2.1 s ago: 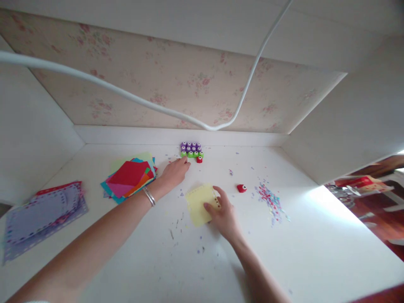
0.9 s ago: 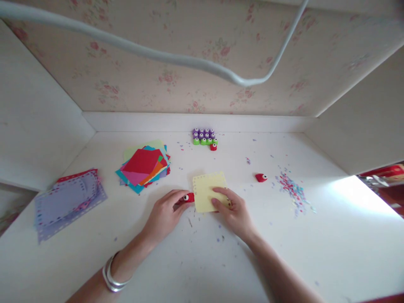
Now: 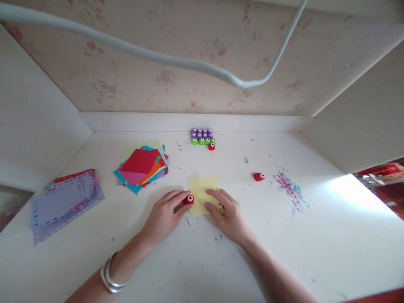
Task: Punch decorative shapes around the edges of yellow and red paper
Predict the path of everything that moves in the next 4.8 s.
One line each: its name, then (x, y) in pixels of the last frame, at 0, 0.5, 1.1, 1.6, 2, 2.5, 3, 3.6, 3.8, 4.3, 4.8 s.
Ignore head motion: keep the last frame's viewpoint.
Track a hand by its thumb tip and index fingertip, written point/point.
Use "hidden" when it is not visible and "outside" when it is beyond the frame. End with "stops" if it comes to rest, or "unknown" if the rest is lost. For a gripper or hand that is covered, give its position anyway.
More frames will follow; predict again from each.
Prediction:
red craft punch: (189, 200) (189, 201) (190, 204) (190, 203) (191, 203) (192, 206) (180, 206) (198, 208) (204, 203) (253, 177) (254, 178)
left hand: (190, 204)/(192, 194) (187, 206)/(191, 199) (187, 208)/(192, 200) (189, 204)/(192, 196) (193, 197)/(193, 203) (193, 200)/(190, 203) (182, 205)/(184, 204) (198, 212)/(201, 201) (201, 208)/(203, 197) (198, 209)/(202, 204) (205, 162)/(211, 158)
right hand: (210, 204)/(206, 193) (210, 207)/(203, 196) (210, 208)/(203, 197) (210, 207)/(204, 197) (210, 206)/(204, 197) (210, 207)/(204, 199) (211, 207)/(205, 198) (208, 215)/(199, 206) (215, 208)/(206, 202) (258, 178)/(255, 175) (228, 189)/(227, 179)

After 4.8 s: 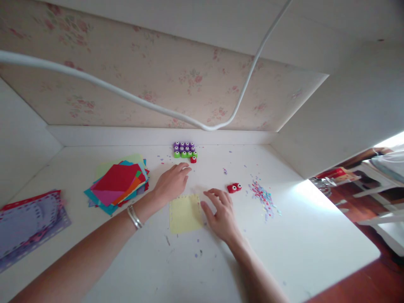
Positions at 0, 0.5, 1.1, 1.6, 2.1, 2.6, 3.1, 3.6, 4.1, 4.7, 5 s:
yellow paper sheet: (185, 214) (195, 206) (203, 193) (194, 199) (191, 200) (188, 203) (187, 207) stops
red craft punch: (193, 159) (193, 159) (174, 201) (170, 210) (171, 211) (173, 213) (175, 218) stops
left hand: (186, 176)/(192, 171) (187, 165)/(196, 163) (176, 203)/(178, 199) (170, 214)/(172, 205) (172, 216)/(172, 206) (174, 218)/(176, 207) (173, 221)/(177, 213) (173, 220)/(176, 212) (173, 221)/(176, 212) (176, 209)/(176, 215) (176, 210)/(175, 218)
right hand: (207, 202)/(206, 192) (204, 205)/(202, 195) (207, 200)/(205, 192) (200, 206)/(196, 201) (197, 208)/(194, 201) (195, 212)/(194, 200) (195, 216)/(190, 208) stops

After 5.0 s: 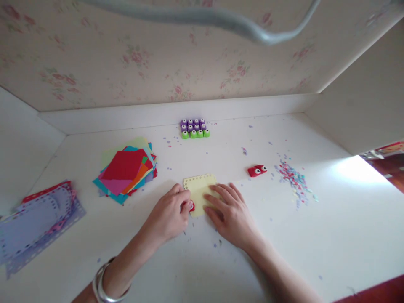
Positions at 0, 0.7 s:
red craft punch: (191, 207) (165, 219)
left hand: (188, 201)/(188, 210) (168, 222)/(169, 215)

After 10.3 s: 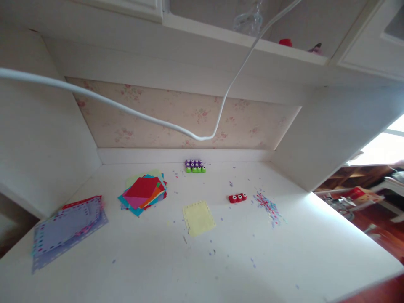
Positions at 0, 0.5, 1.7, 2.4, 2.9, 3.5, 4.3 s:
yellow paper sheet: (199, 218) (199, 218) (199, 217) (204, 203) (200, 203) stops
green craft punch: (188, 169) (188, 169) (182, 184) (181, 215) stops

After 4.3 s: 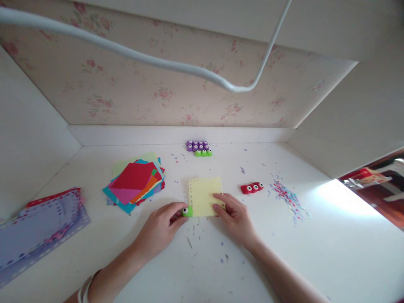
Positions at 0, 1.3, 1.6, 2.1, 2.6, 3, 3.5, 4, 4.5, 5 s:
green craft punch: (187, 212) (189, 213) (189, 214) (189, 215) (190, 217) (188, 215) (184, 214) (181, 212) (187, 216) (198, 222)
left hand: (185, 217)/(188, 208) (186, 219)/(190, 211) (187, 220)/(190, 212) (187, 221)/(191, 212) (188, 225)/(195, 213) (190, 220)/(198, 213) (188, 220)/(198, 215) (180, 214)/(185, 206) (184, 220)/(190, 207) (193, 229)/(197, 211)
right hand: (216, 205)/(212, 197) (212, 212)/(207, 203) (211, 212)/(207, 204) (210, 213)/(206, 204) (210, 213)/(206, 204) (210, 213)/(206, 205) (210, 213)/(206, 205) (213, 213)/(207, 204) (212, 216)/(206, 203) (206, 230)/(198, 221)

